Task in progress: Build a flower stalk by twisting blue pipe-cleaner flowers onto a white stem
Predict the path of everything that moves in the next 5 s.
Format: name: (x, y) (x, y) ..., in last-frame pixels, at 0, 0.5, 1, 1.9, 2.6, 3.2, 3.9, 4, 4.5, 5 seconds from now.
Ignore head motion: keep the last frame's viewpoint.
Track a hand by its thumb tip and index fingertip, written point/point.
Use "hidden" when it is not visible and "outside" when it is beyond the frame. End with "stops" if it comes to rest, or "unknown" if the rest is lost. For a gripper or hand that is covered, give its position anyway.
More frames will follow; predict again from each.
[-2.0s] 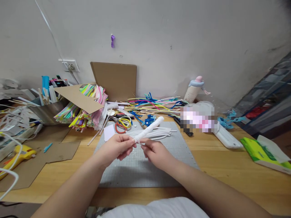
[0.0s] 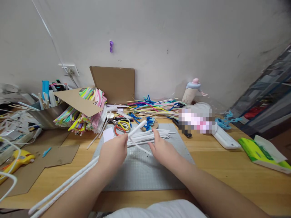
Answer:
white pipe-cleaner stem: (129, 136) (143, 143) (142, 140) (141, 139) (143, 146) (142, 145) (137, 129) (136, 132) (128, 135) (128, 137)
left hand: (128, 141)/(129, 143) (141, 146)/(145, 151) (141, 142)/(144, 147) (135, 143)/(139, 141) (141, 148)/(140, 155) (138, 149)/(140, 153) (139, 132)/(138, 136) (137, 133)/(135, 139) (130, 137)/(129, 141) (130, 138)/(130, 144)
right hand: (150, 142)/(152, 129) (140, 149)/(136, 148) (144, 141)/(142, 147) (147, 148)/(146, 153) (144, 150)/(144, 155) (150, 152)/(150, 156) (142, 148)/(142, 153) (141, 150)/(143, 155) (153, 132)/(155, 137) (146, 124)/(149, 126)

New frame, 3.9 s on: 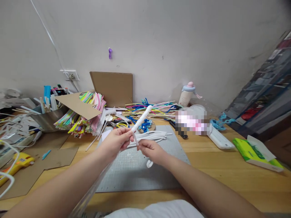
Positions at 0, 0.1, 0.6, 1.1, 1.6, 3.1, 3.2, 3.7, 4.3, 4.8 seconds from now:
white pipe-cleaner stem: (134, 130) (132, 133) (125, 137) stops
blue pipe-cleaner flower: (145, 126) (145, 126) (145, 126) (143, 124) (145, 123) (120, 153) (120, 154) (120, 153) (119, 155) (120, 156)
left hand: (135, 132)/(134, 137) (133, 134)/(132, 139) (127, 139)/(126, 143) (127, 139)/(127, 145) (126, 139)/(127, 145) (125, 138)/(125, 140) (125, 138)/(125, 140) (127, 139)/(126, 142) (126, 138)/(127, 140) (126, 138)/(126, 139)
right hand: (138, 148)/(138, 153) (137, 150)/(139, 155) (150, 133)/(152, 138) (143, 126)/(147, 128) (149, 121)/(151, 122) (123, 157)/(122, 159) (123, 157)/(122, 160) (125, 159)/(127, 165) (122, 157)/(124, 160) (123, 159)/(124, 162)

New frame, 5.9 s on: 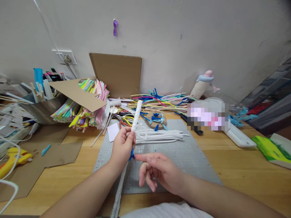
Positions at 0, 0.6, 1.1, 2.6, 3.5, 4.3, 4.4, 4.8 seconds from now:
white pipe-cleaner stem: (133, 132) (135, 133) (143, 140) (147, 145) (148, 145) (147, 146) stops
blue pipe-cleaner flower: (132, 155) (134, 156) (138, 165) (160, 130) (154, 138) (153, 140) (153, 140) (150, 139)
left hand: (136, 131)/(134, 132) (137, 133)/(137, 133) (145, 139)/(143, 141) (152, 144)/(151, 142) (153, 145)/(151, 143) (153, 143)/(150, 144) stops
right hand: (146, 158)/(132, 159) (144, 154)/(138, 159) (140, 165)/(143, 163) (160, 133)/(164, 139) (155, 139)/(159, 146) (154, 141)/(159, 147) (154, 141)/(159, 147) (154, 139)/(156, 143)

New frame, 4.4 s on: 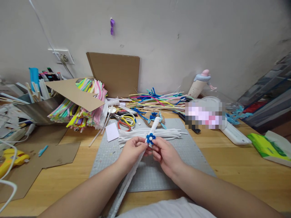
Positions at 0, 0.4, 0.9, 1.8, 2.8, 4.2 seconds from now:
white pipe-cleaner stem: (145, 145) (144, 147) (144, 149) (143, 149) (139, 144) (152, 168)
blue pipe-cleaner flower: (151, 139) (148, 138) (150, 141) (148, 141) (143, 134) (171, 168)
left hand: (151, 143)/(148, 143) (149, 142)/(148, 143) (150, 146)/(148, 146) (150, 146)/(147, 147) (145, 141)/(144, 142) (163, 170)/(164, 168)
right hand: (152, 140)/(156, 145) (152, 138)/(153, 142) (149, 143)/(148, 140) (148, 140)/(148, 139) (150, 141)/(148, 146) (154, 155)/(162, 158)

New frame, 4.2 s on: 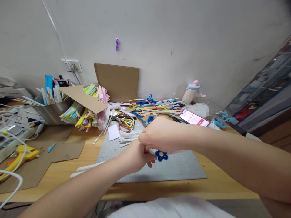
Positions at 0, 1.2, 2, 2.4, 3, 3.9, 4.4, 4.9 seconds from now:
white pipe-cleaner stem: (148, 155) (154, 159) (146, 134) (144, 137) (149, 139) (147, 136) (147, 137) (151, 146)
blue pipe-cleaner flower: (161, 154) (161, 155) (150, 128) (149, 132) (154, 133) (152, 131) (153, 131) (160, 151)
left hand: (156, 158)/(157, 157) (160, 162)/(156, 165) (151, 134)/(150, 136) (147, 136)/(147, 139) (153, 138)/(151, 141) (150, 135)/(148, 138) (147, 136)/(147, 139) (147, 148)/(147, 152)
right hand: (149, 144)/(155, 146) (159, 145)/(159, 144) (154, 142)/(150, 147) (156, 133)/(156, 132) (154, 134)/(156, 135) (152, 143)/(150, 147) (153, 146)/(152, 150) (162, 142)/(165, 148)

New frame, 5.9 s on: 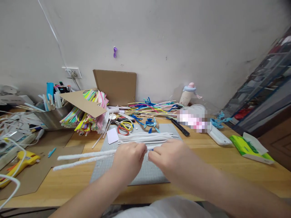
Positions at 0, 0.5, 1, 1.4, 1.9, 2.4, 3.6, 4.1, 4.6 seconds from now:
white pipe-cleaner stem: (147, 150) (144, 140) (141, 129) (141, 138) (137, 138) (132, 135) (134, 137) stops
blue pipe-cleaner flower: (152, 142) (150, 137) (143, 124) (144, 133) (140, 132) (135, 130) stops
blue pipe-cleaner leaf: (151, 130) (151, 130) (151, 130) (151, 130) (151, 130) (150, 130) (142, 132) stops
left hand: (142, 150)/(143, 154) (145, 140)/(143, 143) (146, 128)/(144, 133) (146, 138)/(143, 142) (142, 136)/(137, 139) (135, 135)/(132, 137) (139, 136)/(136, 137) (138, 138)/(138, 139) (139, 138)/(138, 138)
right hand: (161, 160)/(159, 167) (148, 140)/(146, 146) (147, 136)/(144, 141) (146, 147)/(145, 151) (142, 154)/(147, 159) (151, 129)/(149, 130) (139, 134)/(140, 135) stops

